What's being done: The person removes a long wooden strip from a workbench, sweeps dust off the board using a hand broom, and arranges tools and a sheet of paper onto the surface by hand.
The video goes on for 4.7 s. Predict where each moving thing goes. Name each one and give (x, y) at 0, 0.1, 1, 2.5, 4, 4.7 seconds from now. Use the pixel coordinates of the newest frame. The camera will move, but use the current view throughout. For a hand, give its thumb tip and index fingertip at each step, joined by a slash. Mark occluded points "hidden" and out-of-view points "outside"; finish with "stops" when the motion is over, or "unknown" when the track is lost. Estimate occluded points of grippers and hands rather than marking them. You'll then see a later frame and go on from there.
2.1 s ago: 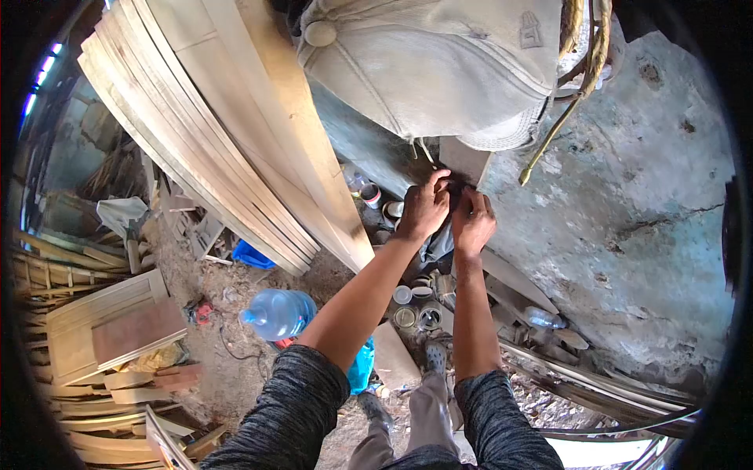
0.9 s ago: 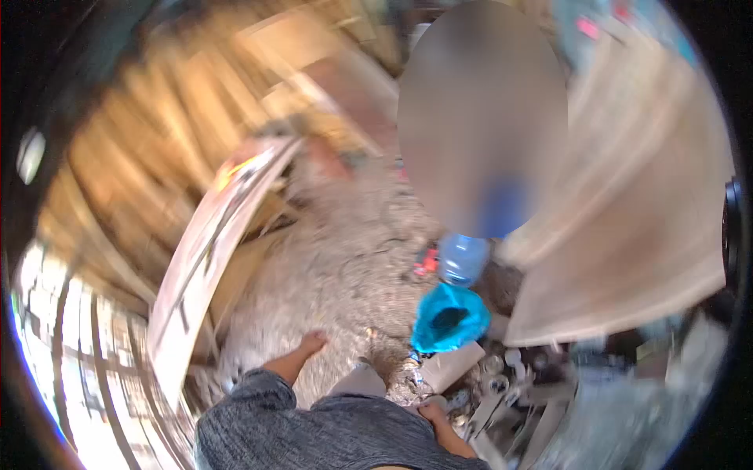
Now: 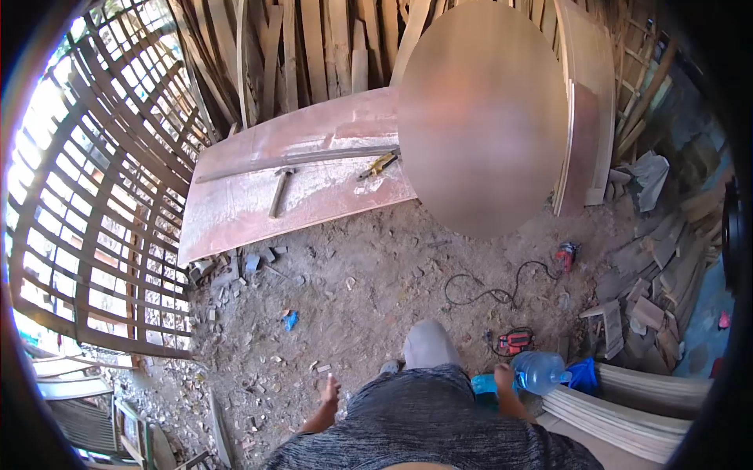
bunch of hand tools: (379, 166) (379, 166) (385, 150) (438, 140) (435, 137) (452, 128)
left hand: (331, 373)/(337, 379) (338, 368)/(343, 374) (393, 162)/(376, 153) (440, 136)/(440, 141) (435, 132)/(429, 135) (453, 122)/(447, 119)
right hand: (495, 368)/(494, 368) (493, 358)/(492, 357) (500, 244)/(499, 246) (499, 107)/(502, 106) (446, 131)/(453, 127) (455, 127)/(460, 138)

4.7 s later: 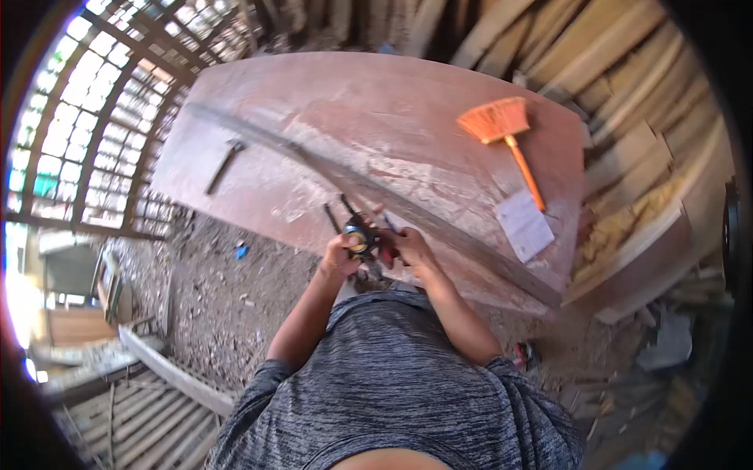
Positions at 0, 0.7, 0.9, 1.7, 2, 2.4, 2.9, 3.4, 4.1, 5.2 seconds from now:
white sheet of paper: (524, 224) (524, 224) (524, 224) (524, 224) (524, 224) (522, 224) (588, 210) (562, 219) (361, 214) (257, 283)
bunch of hand tools: (361, 239) (382, 242) (389, 244) (380, 243) (373, 246) (371, 247) (382, 246) (373, 258) (280, 297) (243, 313)
left hand: (353, 241)/(367, 216) (370, 244)/(386, 223) (373, 246)/(394, 225) (361, 247)/(380, 226) (354, 252)/(371, 230) (353, 252)/(370, 229) (365, 249)/(383, 229) (353, 258)/(375, 241) (263, 299)/(281, 278) (229, 318)/(240, 295)
right hand: (381, 229)/(384, 246) (432, 235)/(429, 229) (419, 234)/(421, 222) (547, 230)/(555, 229) (552, 236)/(556, 235) (553, 238)/(552, 239) (605, 242)/(614, 229) (579, 235)/(580, 228) (383, 245)/(383, 241) (264, 317)/(269, 312)

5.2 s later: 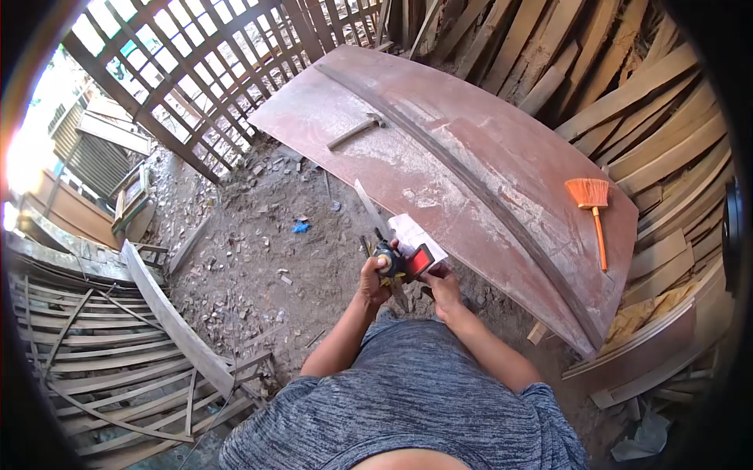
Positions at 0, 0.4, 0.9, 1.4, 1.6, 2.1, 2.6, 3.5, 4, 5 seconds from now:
long wooden strip: (468, 176) (468, 176) (468, 176) (468, 176) (468, 176) (459, 163) (458, 181) (500, 183) (593, 357) outside
white sheet of paper: (414, 239) (382, 245) (360, 245) (368, 247) (363, 254) (370, 251) (358, 260) (439, 295) (501, 319) outside
bunch of hand tools: (394, 261) (359, 269) (359, 269) (367, 279) (367, 282) (370, 282) (366, 285) (379, 198) (465, 311) outside
left hand: (378, 259)/(394, 243) (340, 269)/(358, 254) (340, 275)/(351, 254) (351, 285)/(356, 266) (353, 287)/(356, 267) (354, 287)/(358, 267) (349, 291)/(355, 271) (370, 188)/(395, 181) (464, 293)/(493, 300) outside
right hand: (417, 272)/(422, 269) (442, 276)/(442, 272) (535, 260)/(544, 247) (537, 257)/(545, 235) (544, 252)/(552, 229) (540, 253)/(531, 263) (526, 282)/(533, 261) (426, 351)/(450, 350) (406, 429)/(419, 442) outside

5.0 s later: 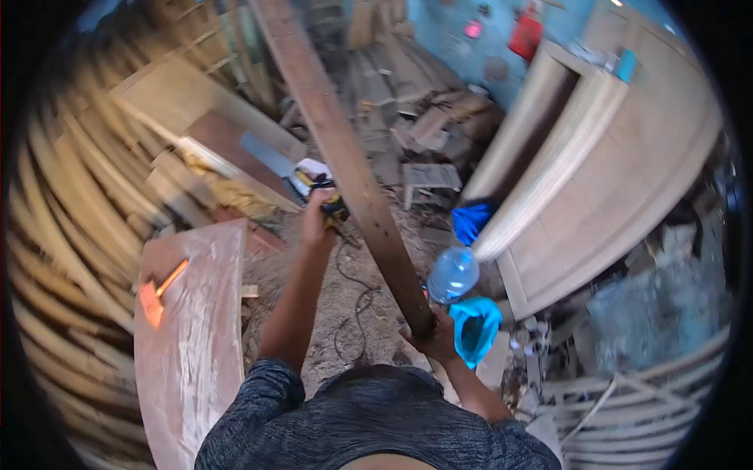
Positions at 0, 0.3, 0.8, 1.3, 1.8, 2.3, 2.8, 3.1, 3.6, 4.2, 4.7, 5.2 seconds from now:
long wooden strip: (353, 182) (403, 168) (483, 152) (496, 151) (531, 139) (528, 167) (570, 158) (604, 160) (634, 185) (700, 173) (683, 173) (652, 216)
white sheet of paper: (312, 169) (346, 178) (415, 154) (422, 183) (421, 204) (417, 182) (354, 214) (361, 222) (365, 234) (375, 240) (367, 246) (361, 252)
bunch of hand tools: (322, 194) (345, 207) (382, 186) (378, 212) (362, 206) (332, 200) (313, 240) (320, 247) (328, 257) (337, 260) (330, 264) (334, 271)
left hand: (325, 192)/(335, 183) (340, 201)/(347, 185) (355, 178)/(389, 153) (356, 202)/(386, 183) (336, 212)/(379, 189) (301, 213)/(342, 176) (288, 247)/(320, 210) (297, 250)/(326, 219) (309, 257)/(334, 234) (321, 258)/(347, 239) (314, 264)/(340, 243) (314, 270)/(340, 252)
right hand: (403, 332)/(419, 310) (420, 314)/(431, 297) (443, 301)/(467, 295) (452, 310)/(475, 300) (461, 281)/(483, 280) (466, 264)/(486, 262) (525, 271)/(516, 259) (545, 262)/(538, 260) (533, 269)/(532, 255) (537, 313)/(541, 299) (545, 300)/(559, 284) (529, 263)/(535, 252)

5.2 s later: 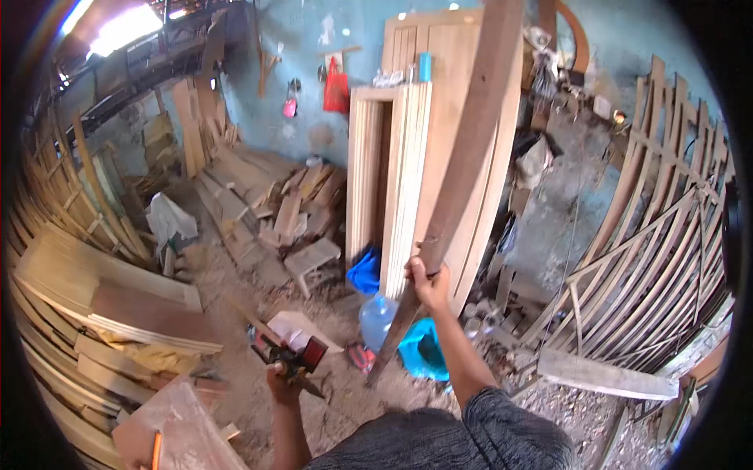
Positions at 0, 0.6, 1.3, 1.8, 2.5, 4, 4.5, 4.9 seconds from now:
long wooden strip: (465, 164) (462, 188) (436, 168) (427, 173) (452, 147) hidden hidden hidden
white sheet of paper: (300, 330) (276, 362) (321, 278) (331, 275) hidden outside outside hidden
bunch of hand tools: (289, 356) (278, 385) (316, 290) (327, 286) hidden outside outside hidden
left hand: (275, 364)/(284, 340) (262, 389)/(265, 373) (303, 284)/(304, 282) (315, 279)/(315, 280) unknown
right hand: (416, 255)/(416, 246) (448, 196)/(451, 188) (433, 159)/(432, 159) (421, 178)/(419, 182) (435, 190)/(437, 192) (328, 398)/(333, 397) outside/(174, 468) (168, 448)/(163, 446)

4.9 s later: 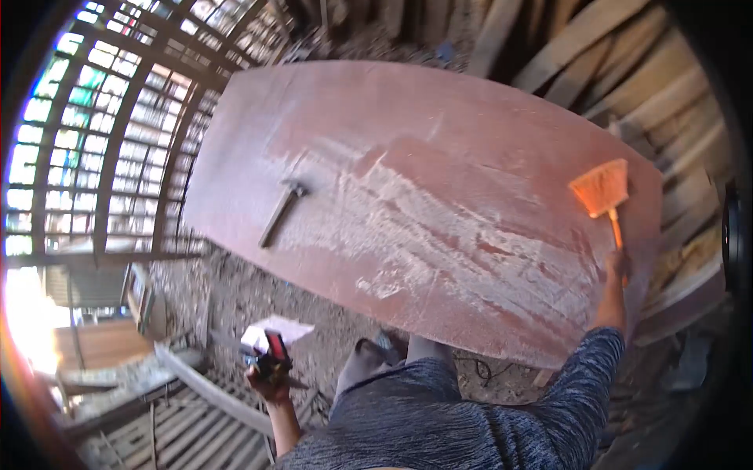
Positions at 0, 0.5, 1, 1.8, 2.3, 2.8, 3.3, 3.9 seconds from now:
orange hand broom: (612, 211) (568, 170) (294, 266) (343, 99) (418, 21) (446, 173) (402, 232) (409, 233)
white sheet of paper: (275, 330) (269, 330) (247, 386) (277, 411) (278, 381) (278, 357) (274, 363) (276, 355)
bunch of hand tools: (268, 358) (264, 367) (254, 408) (293, 426) (288, 409) (281, 388) (282, 382) (282, 375)
left hand: (248, 371)/(256, 345) (247, 374)/(253, 348) (244, 414)/(243, 396) (280, 434)/(275, 418) (270, 419)/(268, 400) (264, 396)/(265, 376) (263, 391)/(265, 372) (264, 383)/(266, 362)
right hand: (610, 256)/(615, 249) (583, 229)/(587, 222) (330, 302)/(334, 287) (369, 78)/(384, 75) (446, 27)/(450, 16) (484, 144)/(488, 140) (458, 202)/(468, 195) (472, 234)/(471, 231)

